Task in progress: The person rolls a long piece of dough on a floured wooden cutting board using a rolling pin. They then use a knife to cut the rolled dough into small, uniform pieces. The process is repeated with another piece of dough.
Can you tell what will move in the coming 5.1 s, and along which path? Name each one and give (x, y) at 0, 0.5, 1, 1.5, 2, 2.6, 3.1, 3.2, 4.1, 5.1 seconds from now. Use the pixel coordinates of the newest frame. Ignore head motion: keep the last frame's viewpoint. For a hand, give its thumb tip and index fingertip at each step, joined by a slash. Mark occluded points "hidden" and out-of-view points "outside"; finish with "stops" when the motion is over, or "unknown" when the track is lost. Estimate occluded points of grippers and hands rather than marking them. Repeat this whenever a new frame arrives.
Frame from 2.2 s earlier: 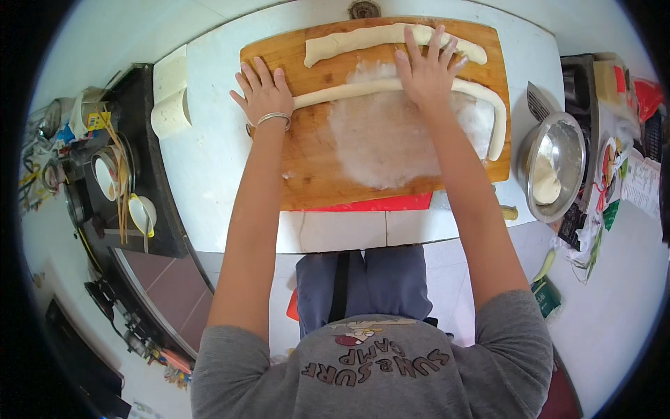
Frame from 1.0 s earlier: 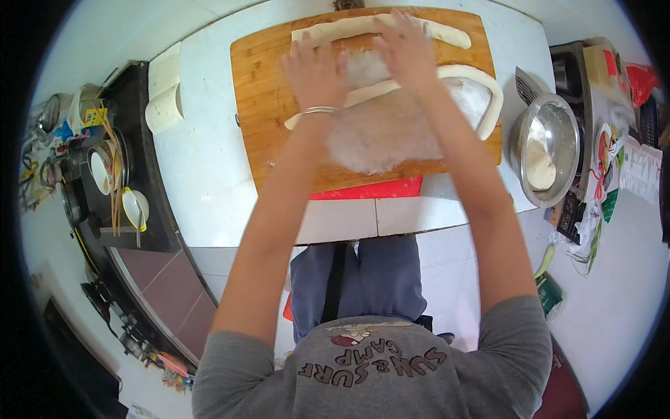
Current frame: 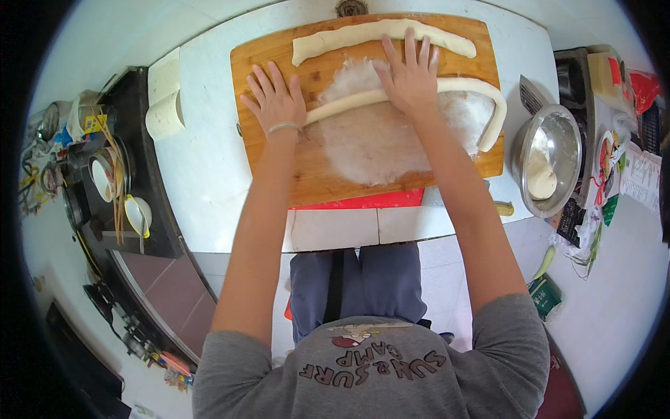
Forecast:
long rolled dough rope: (392, 93) (391, 103) (400, 133) (405, 134) (402, 131) (404, 140) (403, 142) (395, 125) (388, 128) (407, 107)
left hand: (296, 86)/(273, 67) (284, 93)/(256, 79) (363, 136)/(354, 108) (341, 152)/(340, 127) (312, 146)/(306, 121) (378, 151)/(378, 125) (356, 171)/(359, 147) (343, 139)/(341, 114) (295, 157)/(285, 133) (351, 136)/(355, 117)
right hand: (374, 75)/(384, 43) (383, 90)/(391, 57) (401, 142)/(406, 111) (407, 147)/(415, 118) (409, 141)/(416, 111) (412, 133)/(418, 106) (400, 147)/(411, 117) (395, 116)/(406, 86) (362, 151)/(366, 120) (440, 124)/(458, 97)

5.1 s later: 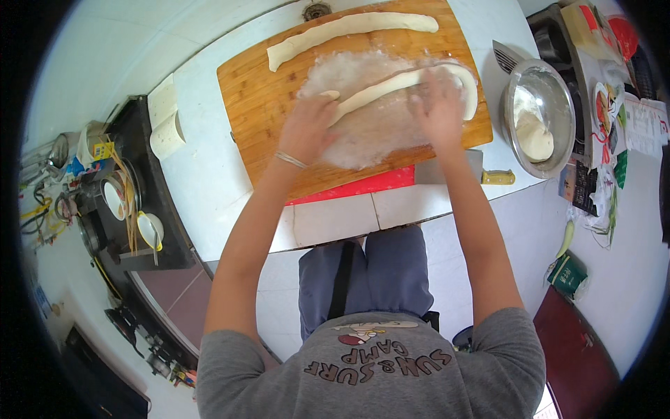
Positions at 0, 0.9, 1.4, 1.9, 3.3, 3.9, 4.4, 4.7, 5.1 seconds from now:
long rolled dough rope: (379, 89) (336, 128) (336, 148) (329, 131) (313, 115) (311, 105) (316, 105) (310, 111) (317, 111)
left hand: (332, 126)/(331, 107) (291, 149)/(296, 139) (283, 123)/(282, 107) (296, 146)/(297, 131) (280, 107)/(279, 87) (263, 114)/(262, 93) (257, 115)/(256, 94) (334, 94)/(331, 71) (311, 95)/(305, 73)
right hand: (416, 100)/(428, 71) (456, 95)/(440, 84) (441, 102)/(427, 91) (439, 98)/(422, 89) (366, 90)/(364, 63) (405, 74)/(408, 49) (408, 70)/(416, 45) (320, 89)/(328, 60) (351, 87)/(351, 61)

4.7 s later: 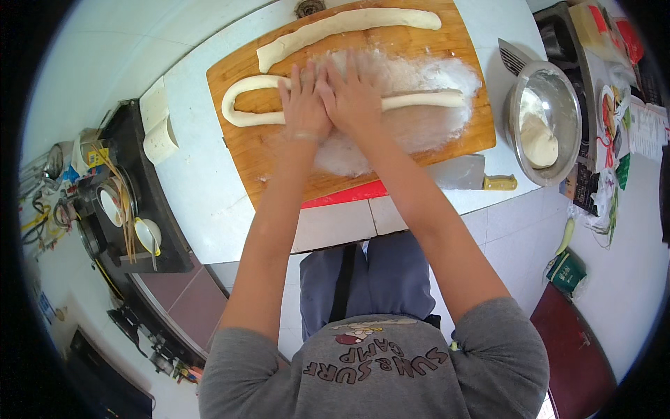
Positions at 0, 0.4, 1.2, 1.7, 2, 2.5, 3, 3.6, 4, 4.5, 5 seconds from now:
long rolled dough rope: (306, 115) (313, 114) (312, 149) (315, 134) (319, 110) (329, 123) (316, 143) (313, 125) (308, 123) (318, 125) (321, 121)
left hand: (331, 96)/(327, 72) (307, 97)/(301, 74) (284, 155)/(278, 131) (267, 139)/(266, 117) (275, 120)/(273, 92) (285, 130)/(290, 113) (348, 137)/(340, 108) (431, 125)/(434, 103) (409, 72)/(402, 72) (440, 105)/(421, 69) (432, 92)/(413, 62)
right hand: (316, 93)/(324, 61) (349, 90)/(349, 62) (404, 149)/(405, 121) (411, 121)/(415, 91) (415, 96)/(421, 67) (441, 122)/(430, 103) (404, 148)/(407, 119) (490, 116)/(473, 102) (466, 102)/(416, 73) (491, 100)/(435, 61) (485, 102)/(426, 64)

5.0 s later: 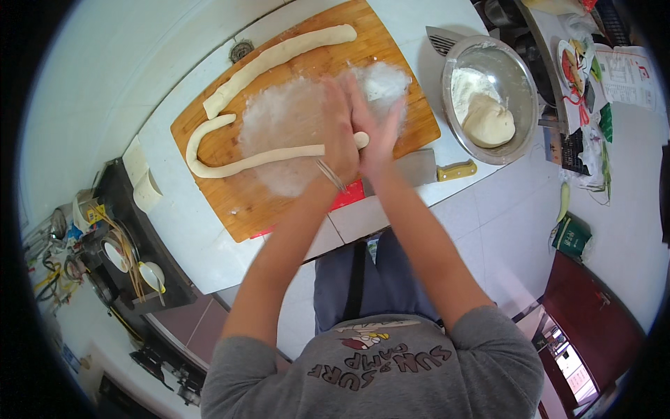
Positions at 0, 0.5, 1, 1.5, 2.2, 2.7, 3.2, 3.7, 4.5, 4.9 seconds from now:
long rolled dough rope: (253, 160) (261, 163) (270, 165) (263, 165) (256, 172) (256, 171) (258, 170) (254, 160) (269, 183) (263, 184)
left hand: (343, 107)/(327, 81) (350, 106)/(339, 76) (268, 162)/(255, 141) (253, 167)/(243, 145) (241, 170)/(226, 149) (285, 145)/(271, 122) (288, 147)/(276, 126) (290, 122)/(276, 104) (275, 179)/(260, 160) (250, 182)/(237, 163)
right hand: (403, 99)/(342, 78) (442, 82)/(395, 59) (329, 146)/(317, 116) (332, 120)/(327, 93) (343, 109)/(345, 79) (321, 138)/(318, 107) (321, 134)/(320, 106) (305, 110)/(301, 86) (353, 138)/(352, 110) (362, 131)/(363, 104)

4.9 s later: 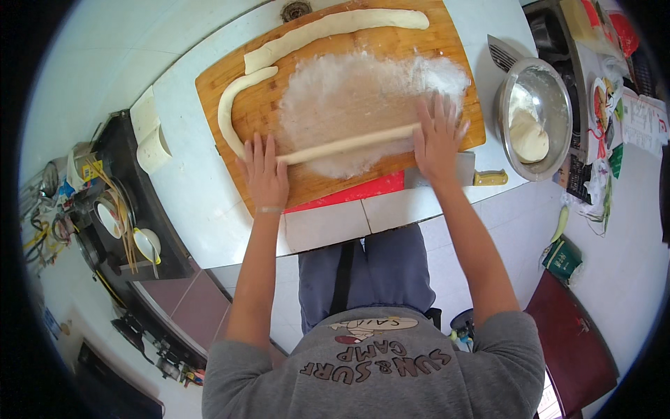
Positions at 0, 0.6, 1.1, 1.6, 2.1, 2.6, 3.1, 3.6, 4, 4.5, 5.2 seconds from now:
long rolled dough rope: (297, 157) (284, 137) (289, 138) (296, 128) (296, 128) (285, 130) (282, 131) (281, 131) (280, 132) (277, 131) (270, 134)
cleaver with wooden handle: (459, 171) (459, 171) (459, 171) (459, 171) (450, 169) (461, 190) (439, 102) (430, 100) (432, 91) (416, 112) (421, 89)
left hand: (280, 153)/(268, 130) (333, 126)/(325, 100) (281, 138)/(274, 113) (317, 133)/(309, 104) (412, 109)/(417, 89) (408, 102)/(405, 88) (409, 99)/(406, 88) (411, 100)/(409, 88) (405, 113)/(415, 103) (404, 116)/(410, 109) (396, 107)/(394, 97)
right hand: (413, 121)/(420, 94) (360, 105)/(361, 78) (388, 97)/(392, 71) (445, 132)/(460, 105) (474, 183)/(466, 164) (481, 229)/(479, 197) (449, 144)/(449, 134) (437, 138)/(440, 139) (439, 128)/(441, 126) (425, 152)/(430, 150) (425, 132)/(428, 129)

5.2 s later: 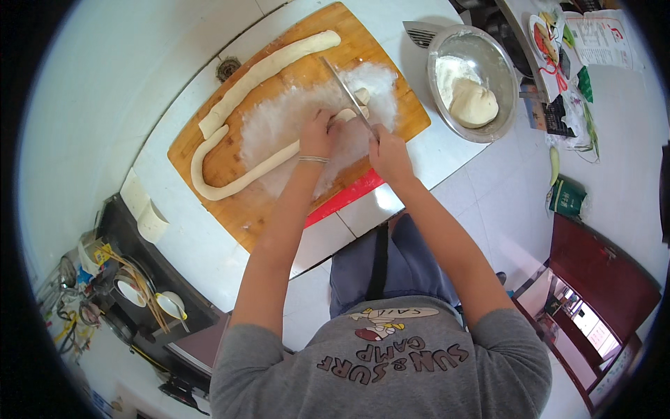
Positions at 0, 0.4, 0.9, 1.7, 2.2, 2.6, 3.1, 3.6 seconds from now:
long rolled dough rope: (243, 182) (241, 184) (238, 184) (234, 188) (229, 189) (228, 191) (228, 188) (229, 185)
cleaver with wooden handle: (354, 102) (344, 118) (342, 103) (333, 127) (335, 114) (320, 125) (336, 119) (330, 145)
left hand: (340, 124)/(335, 116) (340, 121)/(332, 116) (331, 133)/(332, 125) (334, 141)/(334, 136) (317, 137)/(315, 131) (319, 134)/(315, 129) (321, 157)/(323, 148) (332, 158)/(331, 151)
right hand: (369, 138)/(372, 133) (363, 150)/(368, 146) (357, 137)/(363, 136) (352, 165)/(359, 161) (348, 152)/(352, 145) (342, 163)/(348, 156) (351, 153)/(355, 148) (352, 175)/(357, 174)

